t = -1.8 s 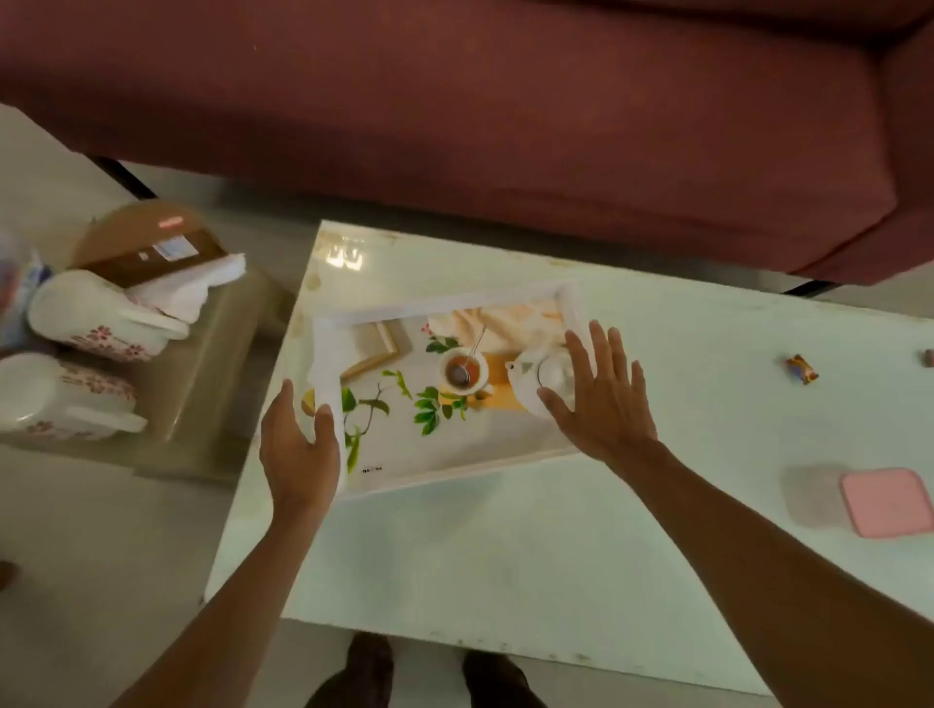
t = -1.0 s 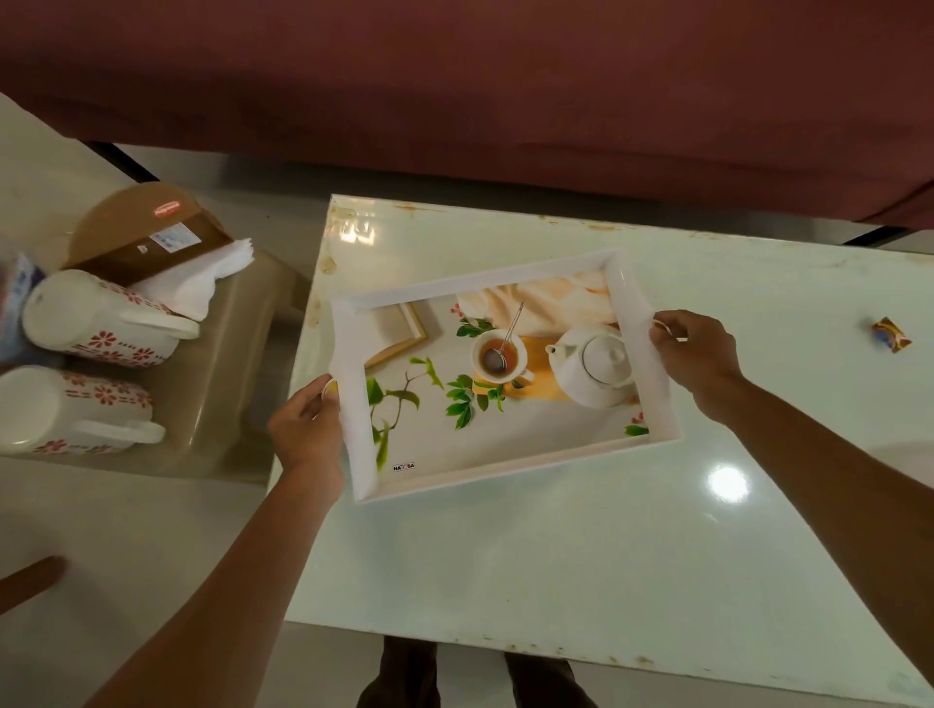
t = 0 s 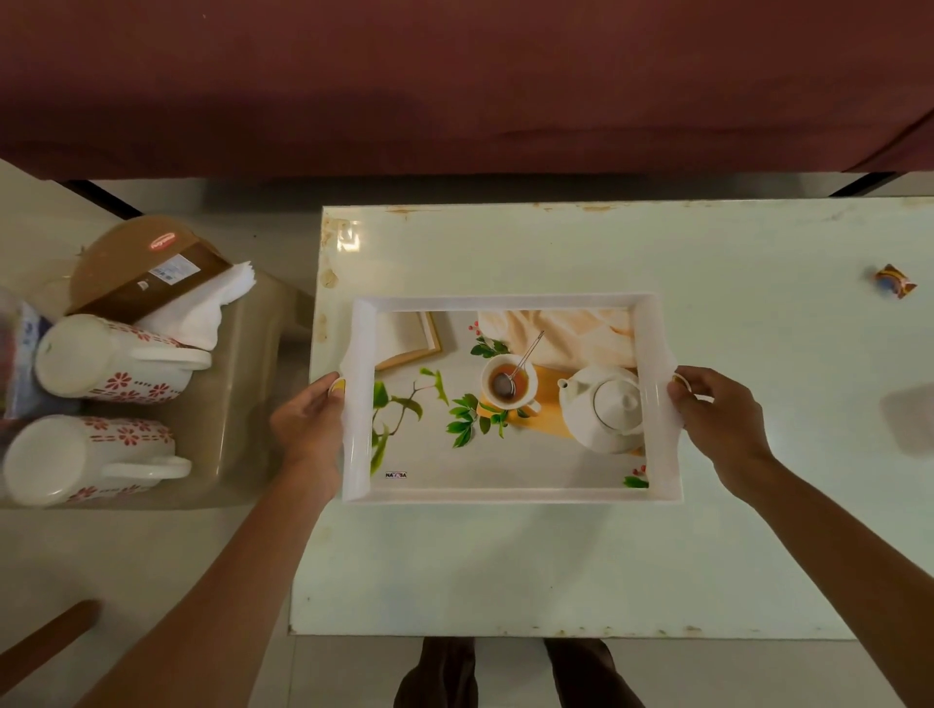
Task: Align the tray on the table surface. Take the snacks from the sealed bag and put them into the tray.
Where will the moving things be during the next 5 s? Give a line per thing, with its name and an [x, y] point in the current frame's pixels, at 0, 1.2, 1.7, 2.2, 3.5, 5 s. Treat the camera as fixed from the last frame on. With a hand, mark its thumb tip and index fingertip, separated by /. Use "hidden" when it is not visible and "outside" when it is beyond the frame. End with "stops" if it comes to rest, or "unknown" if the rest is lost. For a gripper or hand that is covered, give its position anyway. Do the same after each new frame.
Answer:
clear zip bag with blue seal: [17, 355] [17, 355] [17, 355] [49, 315] [473, 398] [502, 381]
orange Kurkure snack packet: hidden hidden hidden outside [436, 367] [497, 350]
left hand: [342, 390]/[335, 374] [194, 521]/[194, 484] outside outside [543, 446]/[521, 451] [302, 329]/[281, 322]
right hand: [678, 378]/[673, 368] [570, 367]/[571, 333] [154, 367]/[163, 318] outside [511, 408]/[500, 412] [741, 321]/[728, 312]

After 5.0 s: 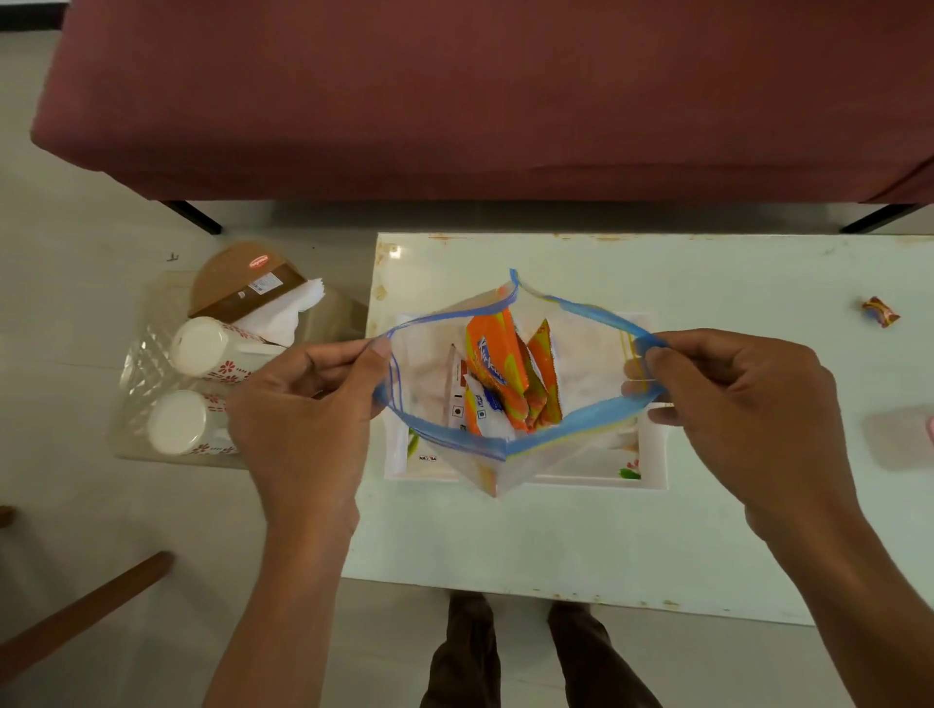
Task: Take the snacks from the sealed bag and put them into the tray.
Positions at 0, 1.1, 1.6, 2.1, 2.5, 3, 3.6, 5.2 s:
clear zip bag with blue seal: [514, 382] [509, 414] [491, 404] [489, 399] [475, 379] [490, 394] [507, 391] [445, 386]
orange Kurkure snack packet: [496, 358] [465, 389] [471, 377] [615, 354] [717, 337] [650, 341] [651, 351] [651, 351]
orange Kurkure snack packet: [544, 368] hidden hidden [473, 350] [491, 341] [507, 352] [511, 347] [752, 402]
orange Kurkure snack packet: [485, 412] [436, 480] [439, 445] [433, 417] [465, 416] [484, 425] [486, 418] [430, 424]
orange Kurkure snack packet: [527, 387] hidden hidden [440, 355] [462, 351] [483, 357] [483, 355] [444, 361]
pink Tedhe Medhe snack packet: [455, 394] hidden hidden [407, 370] [418, 386] [438, 388] [439, 387] [393, 377]
left hand: [378, 339]/[368, 335] [428, 391]/[434, 405] [420, 372]/[420, 381] [376, 348]/[399, 354] [361, 351]/[383, 339] [379, 364]/[406, 354] [397, 360]/[426, 349] [331, 364]/[356, 349]
right hand: [657, 346]/[639, 341] [436, 412]/[471, 386] [468, 373]/[488, 388] unknown

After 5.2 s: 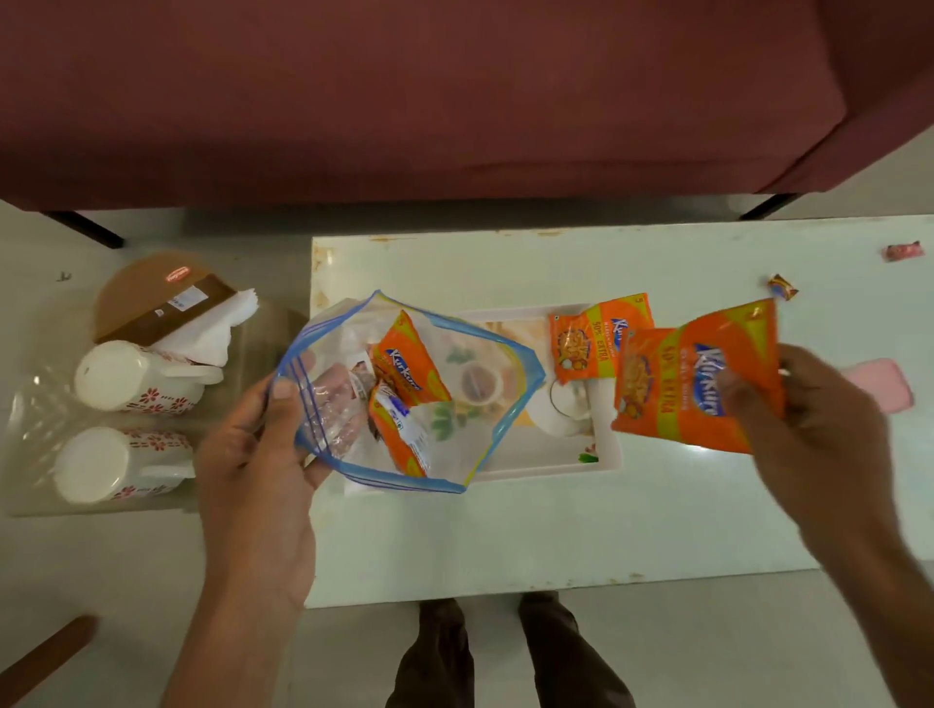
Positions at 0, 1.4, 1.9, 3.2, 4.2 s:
clear zip bag with blue seal: [409, 391] [472, 399] [502, 419] [409, 364] [449, 371]
orange Kurkure snack packet: [700, 377] [633, 410] stops
orange Kurkure snack packet: [400, 432] [465, 433] hidden [660, 260] [568, 339]
orange Kurkure snack packet: [409, 365] [463, 365] [463, 377] [401, 344] [436, 351]
pink Tedhe Medhe snack packet: [355, 387] [417, 398] [423, 419] [367, 370] [410, 376]
left hand: [284, 380]/[311, 360] [352, 389]/[379, 364] [379, 408]/[409, 381] [287, 359]/[311, 331] [324, 371]/[351, 340]
right hand: [735, 372]/[737, 354] [688, 341]/[687, 329] [467, 444]/[464, 420] [682, 256]/[674, 249] [629, 292]/[635, 282]

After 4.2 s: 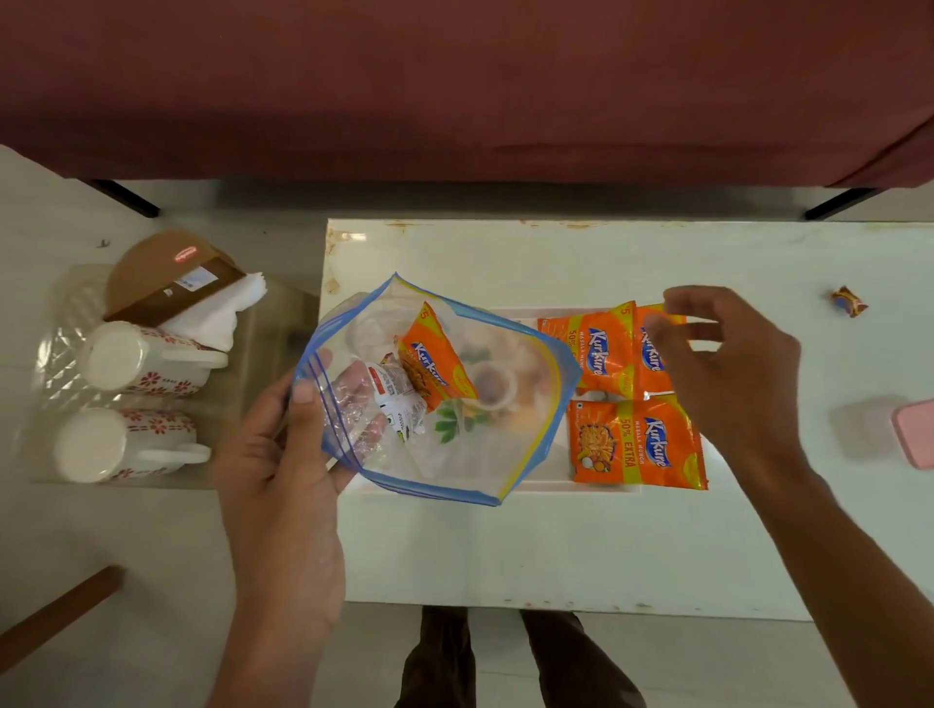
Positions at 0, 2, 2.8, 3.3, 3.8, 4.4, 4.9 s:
clear zip bag with blue seal: [438, 391] [385, 393] [453, 418] [483, 475] [439, 512] [369, 450] [359, 417]
orange Kurkure snack packet: [433, 361] [798, 380] [603, 443] [593, 452] stops
pink Tedhe Medhe snack packet: [394, 394] [346, 422] [443, 441] [433, 460] [398, 474] [346, 494] [504, 450]
left hand: [299, 384]/[327, 352] [248, 387]/[272, 358] [315, 411]/[344, 381] [344, 447]/[381, 409] [317, 479]/[347, 431] [269, 389]/[305, 364] [219, 384]/[268, 367]
right hand: [659, 309]/[668, 297] [777, 381]/[745, 364] [642, 444]/[657, 420] [427, 440]/[430, 399] [413, 442]/[418, 413] [375, 480]/[427, 411] unknown

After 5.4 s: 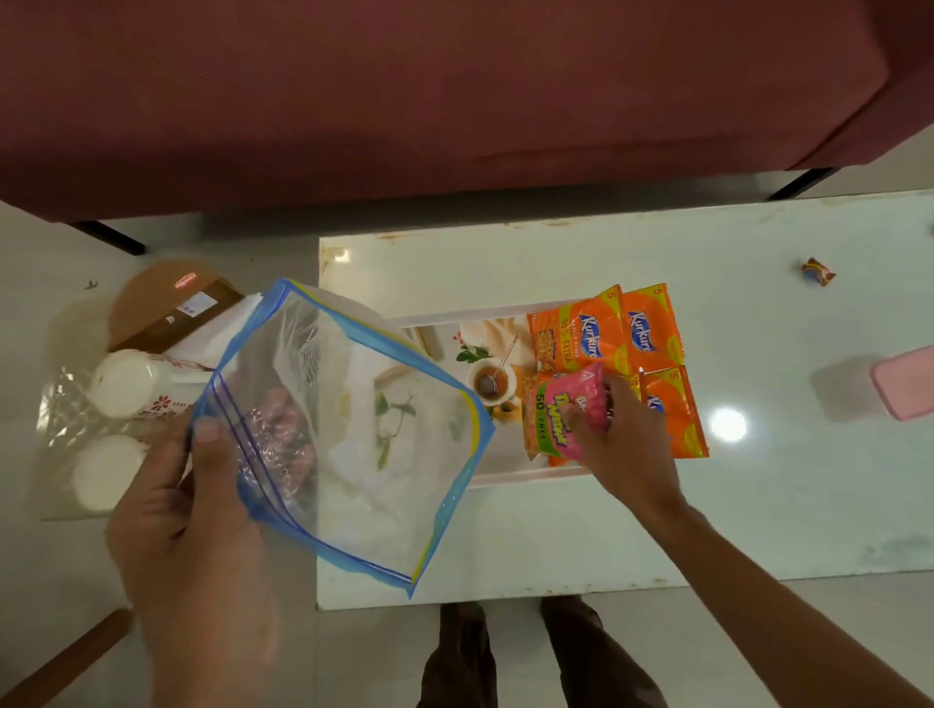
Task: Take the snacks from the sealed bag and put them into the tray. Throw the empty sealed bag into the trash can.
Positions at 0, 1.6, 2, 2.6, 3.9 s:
clear zip bag with blue seal: [347, 431] [562, 394] [620, 379] [671, 367] [836, 440]
left hand: [220, 433]/[229, 415] [812, 538]/[695, 386] [415, 349]/[439, 341] [513, 393]/[494, 371] [881, 443]/[861, 342]

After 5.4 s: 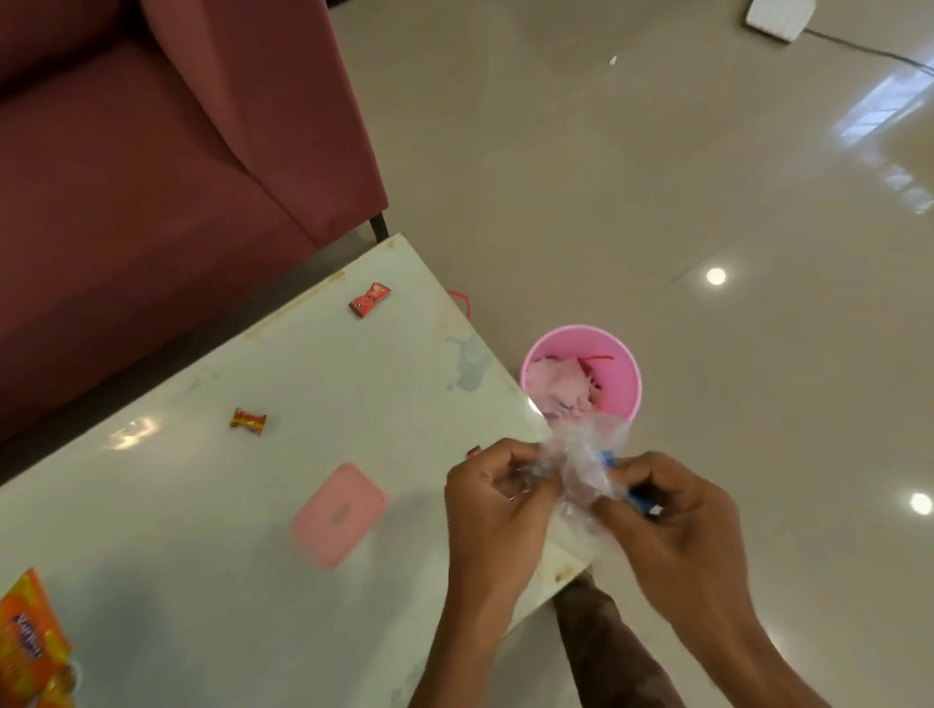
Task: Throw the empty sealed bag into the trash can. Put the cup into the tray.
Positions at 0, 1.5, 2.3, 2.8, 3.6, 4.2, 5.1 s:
left hand: [574, 468]/[572, 455] outside outside outside outside outside outside
right hand: [574, 496]/[584, 487] [441, 455]/[443, 430] outside outside outside outside outside

